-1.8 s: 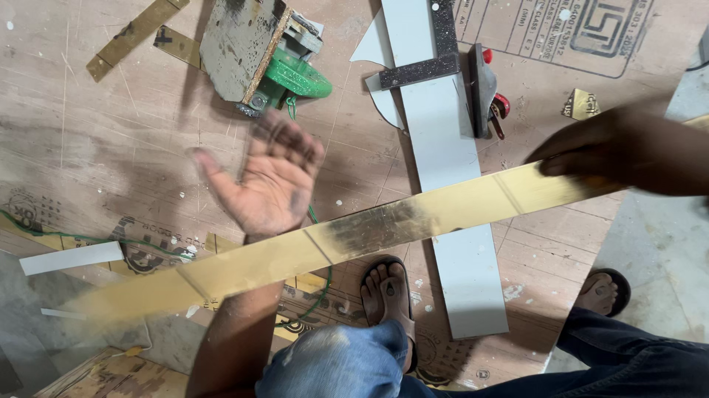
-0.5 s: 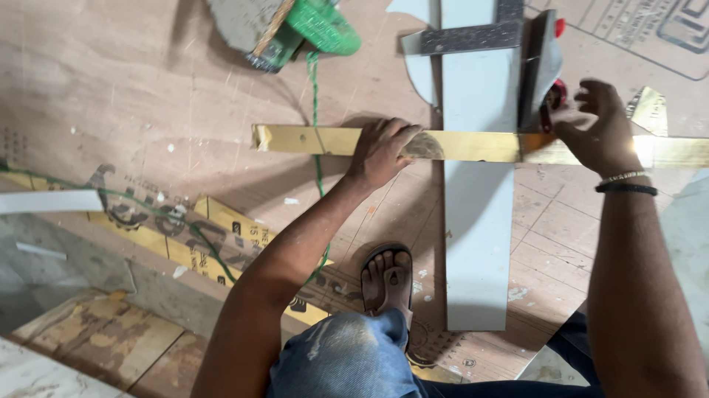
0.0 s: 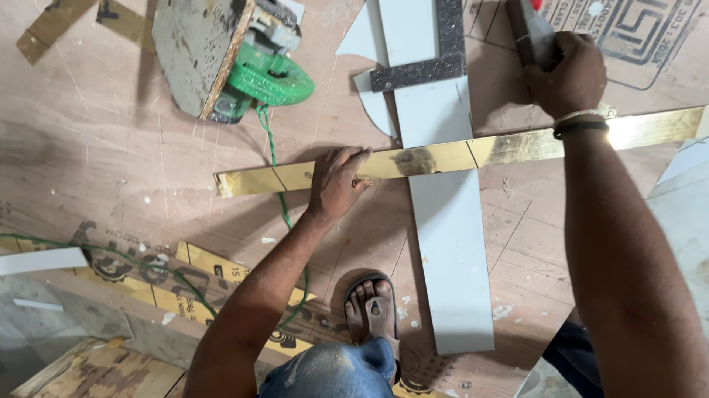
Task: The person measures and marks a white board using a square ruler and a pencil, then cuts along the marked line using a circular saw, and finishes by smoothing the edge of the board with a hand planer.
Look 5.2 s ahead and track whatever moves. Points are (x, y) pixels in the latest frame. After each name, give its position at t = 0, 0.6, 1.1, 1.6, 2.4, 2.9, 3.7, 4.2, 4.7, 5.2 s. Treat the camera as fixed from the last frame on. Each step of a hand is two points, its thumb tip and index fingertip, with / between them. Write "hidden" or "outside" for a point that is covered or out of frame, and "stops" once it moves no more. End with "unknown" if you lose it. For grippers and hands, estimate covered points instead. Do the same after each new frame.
long gold laminate strip: (463, 155) (465, 148) (468, 132) (472, 131) (470, 136) (471, 130) (469, 134) stops
hand planer with red knobs: (536, 35) (560, 60) stops
black speckled try square: (449, 50) (444, 54) (465, 77) (462, 113) (472, 99) (467, 99) (475, 92) (475, 91) (470, 92) (463, 98)
left hand: (369, 187)/(368, 151) (418, 123)/(404, 70) (428, 130)/(418, 96) (430, 188)/(424, 155) (428, 187)/(440, 135) (429, 181)/(432, 136) (430, 182)/(425, 136) (429, 186)/(447, 130) (429, 184)/(446, 129) (426, 191)/(441, 131)
right hand: (531, 72)/(546, 56) (502, 174)/(497, 171) (497, 136)/(500, 151) (487, 149)/(484, 151) (486, 156)/(488, 150) (466, 164)/(473, 153) (468, 163)/(471, 154) (468, 164)/(470, 158) (466, 168)/(469, 161) (551, 180)/(551, 176)

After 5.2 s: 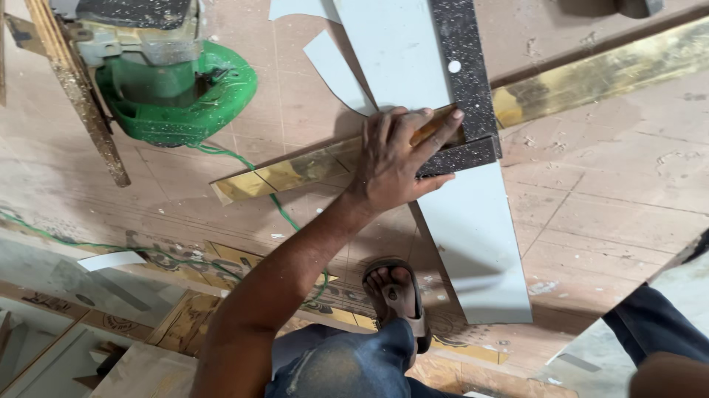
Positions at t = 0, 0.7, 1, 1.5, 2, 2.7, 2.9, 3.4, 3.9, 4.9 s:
long gold laminate strip: (505, 106) (509, 104) (505, 108) (510, 103) (510, 103) (514, 107) (508, 109) (510, 107) (484, 133) (514, 117)
black speckled try square: (471, 83) (478, 85) (474, 86) (473, 87) (472, 86) (476, 86) (472, 87) (478, 74) (506, 174) (542, 54)
orange and white pen: hidden hidden (552, 159) (532, 148) (531, 149) (541, 173) (568, 197) hidden hidden hidden
left hand: (451, 185)/(453, 120) (456, 183)/(458, 122) (457, 187)/(458, 122) (453, 187)/(459, 121) (453, 187)/(458, 123) (456, 188)/(462, 123) (452, 187)/(459, 124) (449, 191)/(419, 124) (451, 175)/(424, 122) (420, 168)/(412, 115)
right hand: (640, 167)/(640, 160) (589, 148)/(586, 131) (540, 145)/(539, 121) (519, 144)/(517, 124) (514, 146)/(511, 125) (525, 170)/(519, 148) (547, 185)/(545, 169) unknown

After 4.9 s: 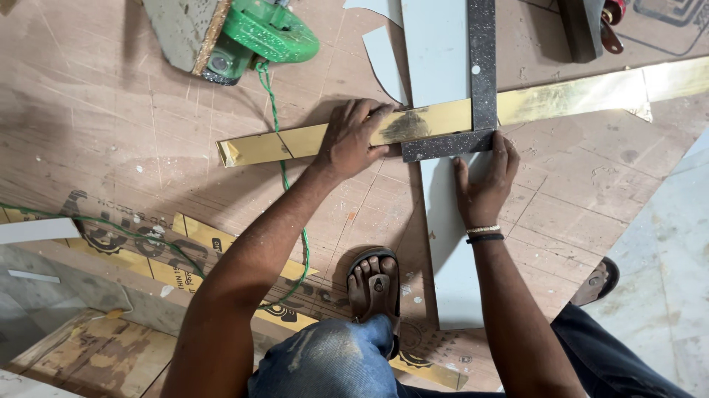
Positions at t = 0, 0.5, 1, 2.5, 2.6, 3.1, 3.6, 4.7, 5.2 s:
long gold laminate strip: (465, 115) (489, 94) (502, 82) (488, 90) (490, 88) (472, 95) stops
black speckled try square: (483, 83) (472, 57) (482, 41) (464, 56) (466, 54) (451, 62) stops
green circular saw with wooden base: (233, 35) (233, 35) (233, 35) (233, 35) (233, 35) (233, 35) outside (550, 208) (585, 224)
green power cord: (305, 260) (305, 260) (305, 260) (305, 260) (305, 260) (305, 260) (305, 260) (305, 260) (254, 113)
left hand: (386, 153)/(391, 104) (389, 139)/(400, 83) (450, 139)/(453, 78) (411, 160)/(412, 93) (409, 158)/(404, 95) (265, 76)/(245, 70) outside (552, 306)/(543, 254) (273, 104)/(260, 100)
right hand: (461, 158)/(502, 131) (470, 144)/(505, 114) (493, 130)/(505, 106) (479, 146)/(502, 120) (480, 146)/(504, 120) (487, 146)/(505, 127) (437, 164)/(439, 146) (580, 252)/(580, 222) (613, 258)/(607, 247)

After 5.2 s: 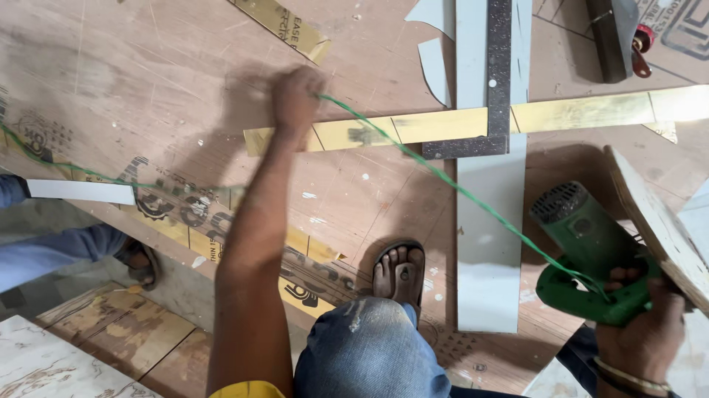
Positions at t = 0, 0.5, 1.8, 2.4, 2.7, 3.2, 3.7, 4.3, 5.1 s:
long gold laminate strip: (518, 118) (518, 118) (537, 131) (538, 120) (537, 121) (530, 120) (419, 132) stops
black speckled try square: (498, 86) (498, 86) (522, 95) (521, 89) (522, 93) (519, 97) (521, 107) (527, 115) (527, 121)
green circular saw with wooden base: (626, 249) (583, 229) (608, 250) outside (683, 235) (635, 170) (622, 165) (619, 170) (613, 170)
green power cord: (321, 97) (183, 195) (330, 193) stops
left hand: (332, 93)/(321, 87) (182, 186)/(178, 190) (493, 171)/(508, 125) (504, 166)/(508, 121) (498, 165)/(501, 125) (501, 163)/(500, 125) (505, 162)/(502, 130) (501, 156)/(503, 133) (500, 153)/(504, 138)
right hand: (649, 286)/(642, 274) (590, 269)/(592, 259) (557, 270)/(543, 264) outside outside (639, 217)/(644, 200) (613, 232)/(624, 211) (694, 256)/(625, 231) (696, 258)/(627, 239)

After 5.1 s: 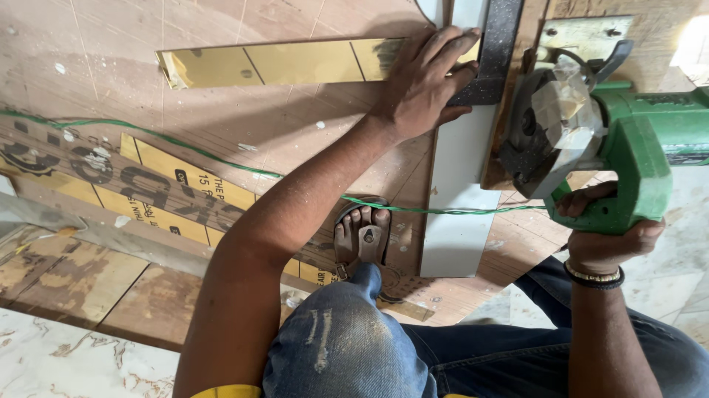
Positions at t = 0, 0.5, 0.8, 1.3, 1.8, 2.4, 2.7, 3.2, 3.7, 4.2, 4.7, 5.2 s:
long gold laminate strip: (371, 60) (378, 62) (377, 61) (380, 63) (378, 65) (337, 68) (345, 64) (383, 66) (383, 65) (385, 68) (385, 69) (513, 57)
black speckled try square: (498, 44) (500, 48) (499, 48) (501, 50) (501, 50) outside outside (509, 1) (505, 17) (505, 25) (504, 25) (493, 21)
green circular saw with wooden base: (593, 119) (590, 118) (590, 115) (595, 113) (591, 114) (609, 107) (608, 105) (606, 112) (606, 100) (606, 108) (603, 105) (632, 146)
left hand: (461, 91)/(467, 71) (462, 88)/(478, 68) (465, 103)/(477, 68) (468, 105)/(478, 69) (468, 115)/(478, 71) (422, 133)/(458, 71) (422, 129)/(490, 59) (477, 118)/(489, 62) (474, 95)/(481, 69) (470, 84)/(479, 72) (471, 82)/(479, 74) (470, 109)/(470, 73)
right hand: (662, 233)/(591, 200) (668, 230)/(596, 196) (666, 227)/(597, 189) (670, 228)/(596, 192) (658, 221)/(596, 173) (675, 203)/(625, 160) (678, 199)/(620, 169) (676, 210)/(616, 184) (670, 203)/(605, 175) (676, 219)/(601, 190) (682, 218)/(621, 170) (697, 239)/(663, 224)

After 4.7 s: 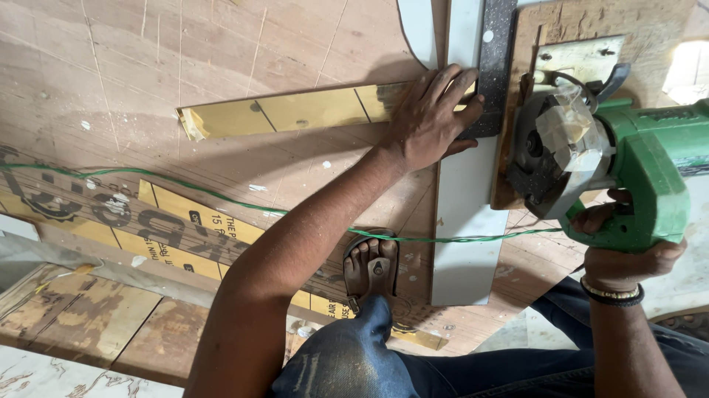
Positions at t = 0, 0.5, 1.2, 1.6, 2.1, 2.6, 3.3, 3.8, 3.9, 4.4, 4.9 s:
long gold laminate strip: (379, 103) (506, 89) (507, 82) (506, 79) (371, 95) (367, 97) stops
black speckled try square: (495, 57) (483, 55) (481, 54) (481, 53) (486, 60) (486, 65) stops
green circular saw with wooden base: (600, 133) (635, 165) (641, 202) (619, 161) (593, 140) (596, 129) (598, 127) (600, 118) (600, 118) (600, 108) (604, 97)
left hand: (465, 113)/(473, 104) (465, 140)/(464, 105) (462, 127)/(467, 95) (465, 144)/(469, 88) (469, 141)/(470, 91) (468, 138)/(469, 94) (463, 128)/(468, 103) (464, 130)/(470, 103) (463, 124)/(471, 104) (465, 135)/(471, 104) (464, 132)/(472, 103)
right hand: (685, 251)/(623, 196) (707, 263)/(671, 245) (702, 297)/(675, 285) outside/(629, 241) (661, 250)/(605, 211) (659, 244)/(603, 209) (666, 237)/(602, 205) (670, 238)/(603, 204) (673, 240)/(605, 203) (675, 240)/(603, 196) (677, 230)/(610, 185)

